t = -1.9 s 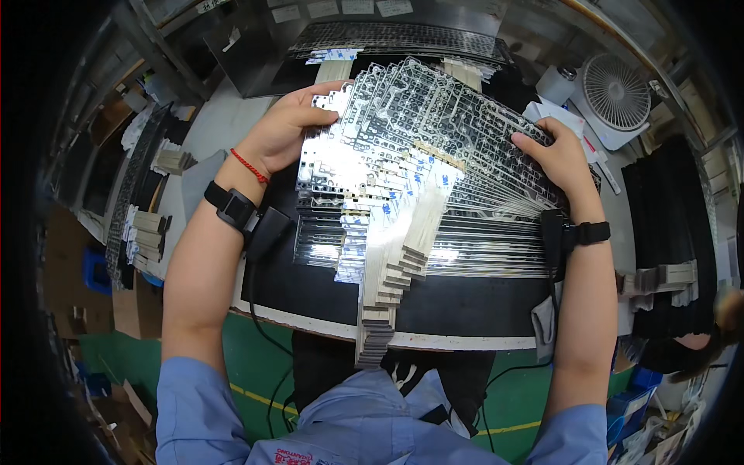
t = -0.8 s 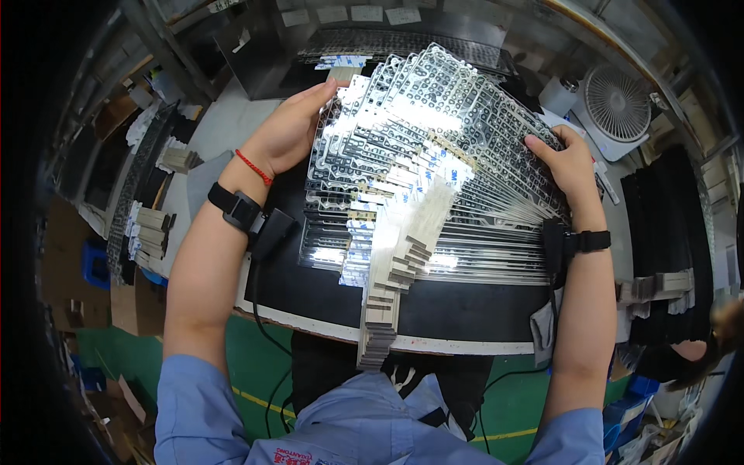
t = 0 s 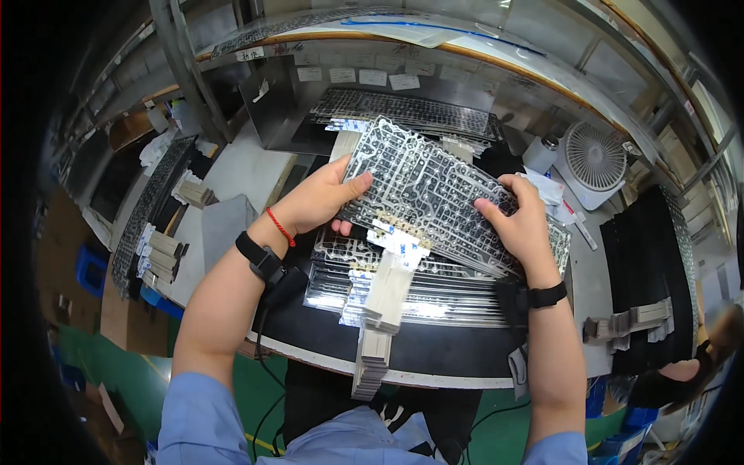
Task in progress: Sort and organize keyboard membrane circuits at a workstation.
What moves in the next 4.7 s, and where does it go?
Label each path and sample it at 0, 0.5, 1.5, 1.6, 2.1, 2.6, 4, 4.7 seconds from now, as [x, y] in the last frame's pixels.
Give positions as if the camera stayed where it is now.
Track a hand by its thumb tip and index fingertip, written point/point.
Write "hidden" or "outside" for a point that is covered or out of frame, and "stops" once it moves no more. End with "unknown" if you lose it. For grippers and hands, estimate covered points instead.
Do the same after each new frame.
bundle of keyboard membrane circuits: [432, 200] [412, 119] [405, 116] stops
bundle of keyboard membrane circuits: hidden [422, 236] [415, 222] [416, 221] [421, 215] stops
left hand: [373, 180]/[376, 175] [305, 105]/[318, 113] [339, 147]/[377, 148] [356, 179]/[382, 154] [360, 176]/[375, 166] [362, 174]/[372, 157] [356, 178]/[369, 159] [358, 178]/[370, 159]
right hand: [477, 204]/[498, 185] [504, 189]/[515, 174] [472, 229]/[488, 210] [472, 226]/[487, 205] [474, 221]/[487, 203] [474, 219]/[490, 203] [468, 213]/[487, 198] [476, 212]/[498, 204]

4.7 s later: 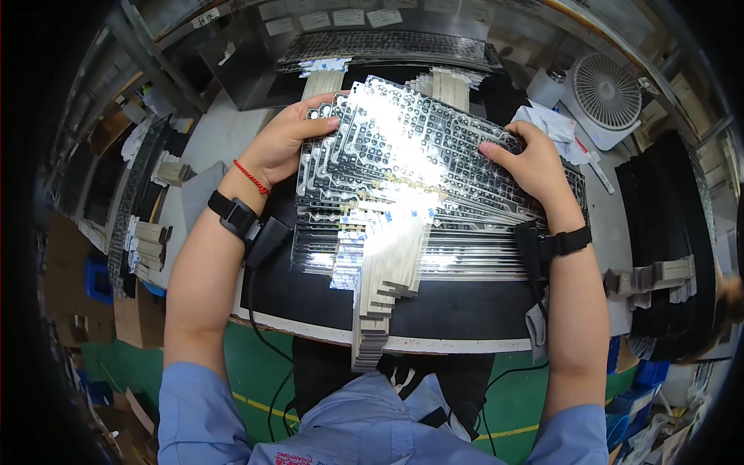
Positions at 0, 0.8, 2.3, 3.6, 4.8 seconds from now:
bundle of keyboard membrane circuits: [421, 153] [421, 151] [426, 141] [433, 137] [415, 68]
left hand: [339, 120]/[353, 99] [338, 117]/[351, 92] [331, 110]/[346, 94] [331, 99]/[349, 95] [298, 72]/[308, 65]
right hand: [481, 149]/[505, 141] [484, 147]/[508, 140] [502, 139]/[520, 137] [517, 132]/[529, 135] [499, 119]/[522, 96]

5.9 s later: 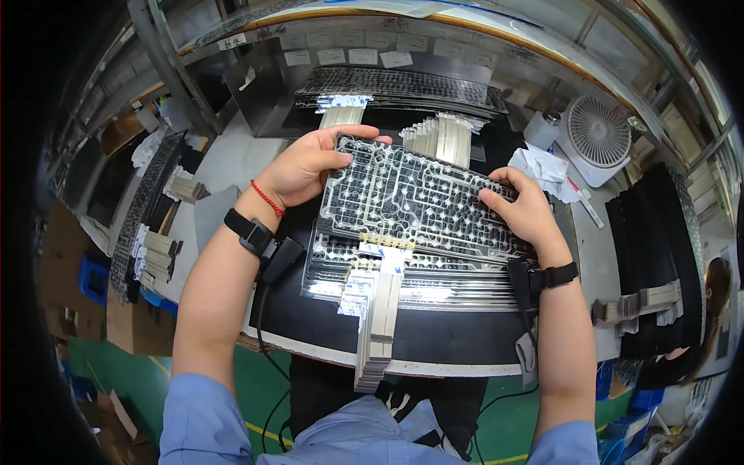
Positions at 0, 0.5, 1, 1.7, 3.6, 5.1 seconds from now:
left hand: [355, 153]/[378, 132] [359, 151]/[375, 136] [356, 159]/[370, 139] [349, 154]/[362, 144] [342, 160]/[362, 149] [339, 158]/[359, 146]
right hand: [478, 196]/[491, 183] [474, 197]/[488, 179] [468, 195]/[490, 180] [460, 195]/[480, 175] [470, 189]/[492, 178] [475, 187]/[497, 179]

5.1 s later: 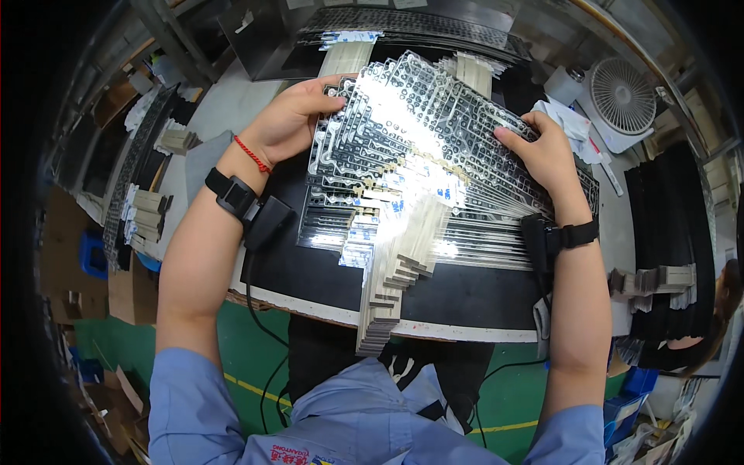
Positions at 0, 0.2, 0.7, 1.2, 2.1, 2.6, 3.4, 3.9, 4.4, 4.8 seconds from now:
bundle of keyboard membrane circuits: [430, 137] [421, 140] [431, 132] [434, 130] [440, 126] [449, 127] [419, 24] stops
left hand: [344, 92]/[367, 81] [345, 94]/[366, 85] [344, 92]/[366, 80] [340, 89]/[362, 78] [346, 90]/[362, 75] [347, 85]/[366, 101] [280, 18]/[292, 28] [302, 25]/[306, 32] [401, 48]/[389, 20] [421, 101]/[399, 101]
right hand: [494, 132]/[517, 128] [485, 134]/[510, 128] [500, 130]/[523, 127] [509, 128]/[528, 128] [514, 125]/[530, 128] [528, 121]/[540, 127] [513, 110]/[527, 101] [468, 159]/[479, 145] [462, 162]/[475, 147] [459, 163]/[474, 147]

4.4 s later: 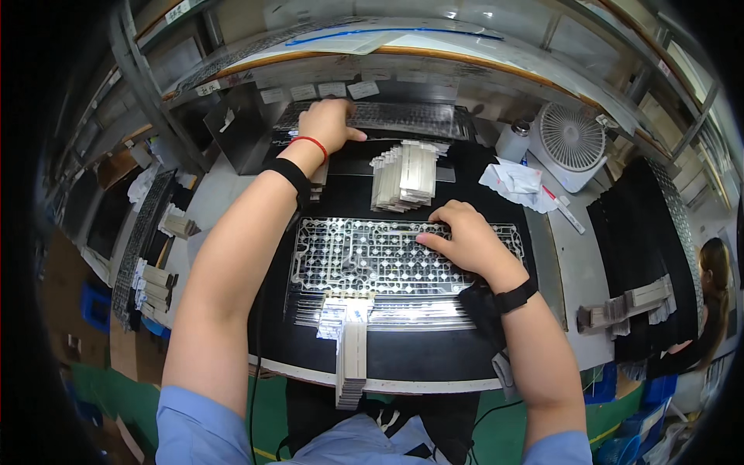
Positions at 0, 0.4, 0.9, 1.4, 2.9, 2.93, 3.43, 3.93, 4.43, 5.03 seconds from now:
bundle of keyboard membrane circuits: [398, 256] [398, 256] [398, 256] [398, 256] [394, 232] [394, 231] [392, 228] [390, 227] [391, 223] [388, 218]
left hand: [362, 138]/[349, 112] [382, 188]/[365, 188] [370, 206]/[364, 202] [354, 353]/[356, 349] [326, 203]/[342, 183] [324, 203]/[340, 183] [329, 196]/[338, 181] [322, 199]/[335, 177] stops

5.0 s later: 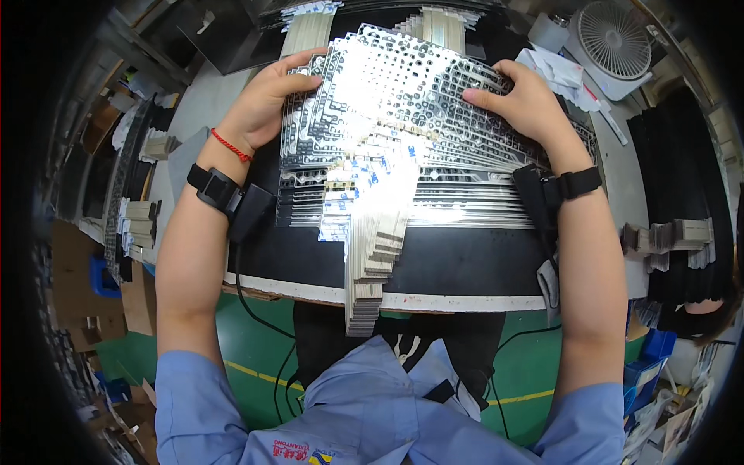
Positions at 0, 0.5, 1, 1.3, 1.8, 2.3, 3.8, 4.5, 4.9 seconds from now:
bundle of keyboard membrane circuits: [402, 102] [400, 99] [399, 98] [402, 104] [404, 102] [410, 103] [413, 97] [402, 44] outside
left hand: [322, 78]/[336, 54] [328, 80]/[334, 52] [320, 75]/[332, 51] [319, 73]/[337, 52] [314, 70]/[333, 46] [312, 68]/[331, 47] [306, 59]/[323, 67] [293, 37]/[303, 23] [249, 8]/[254, 8]
right hand: [464, 98]/[490, 77] [458, 99]/[481, 73] [460, 99]/[484, 73] [461, 103]/[482, 77] [469, 105]/[491, 82] [480, 97]/[494, 74] [491, 87]/[503, 72] [465, 65]/[490, 23] [461, 96]/[465, 77]

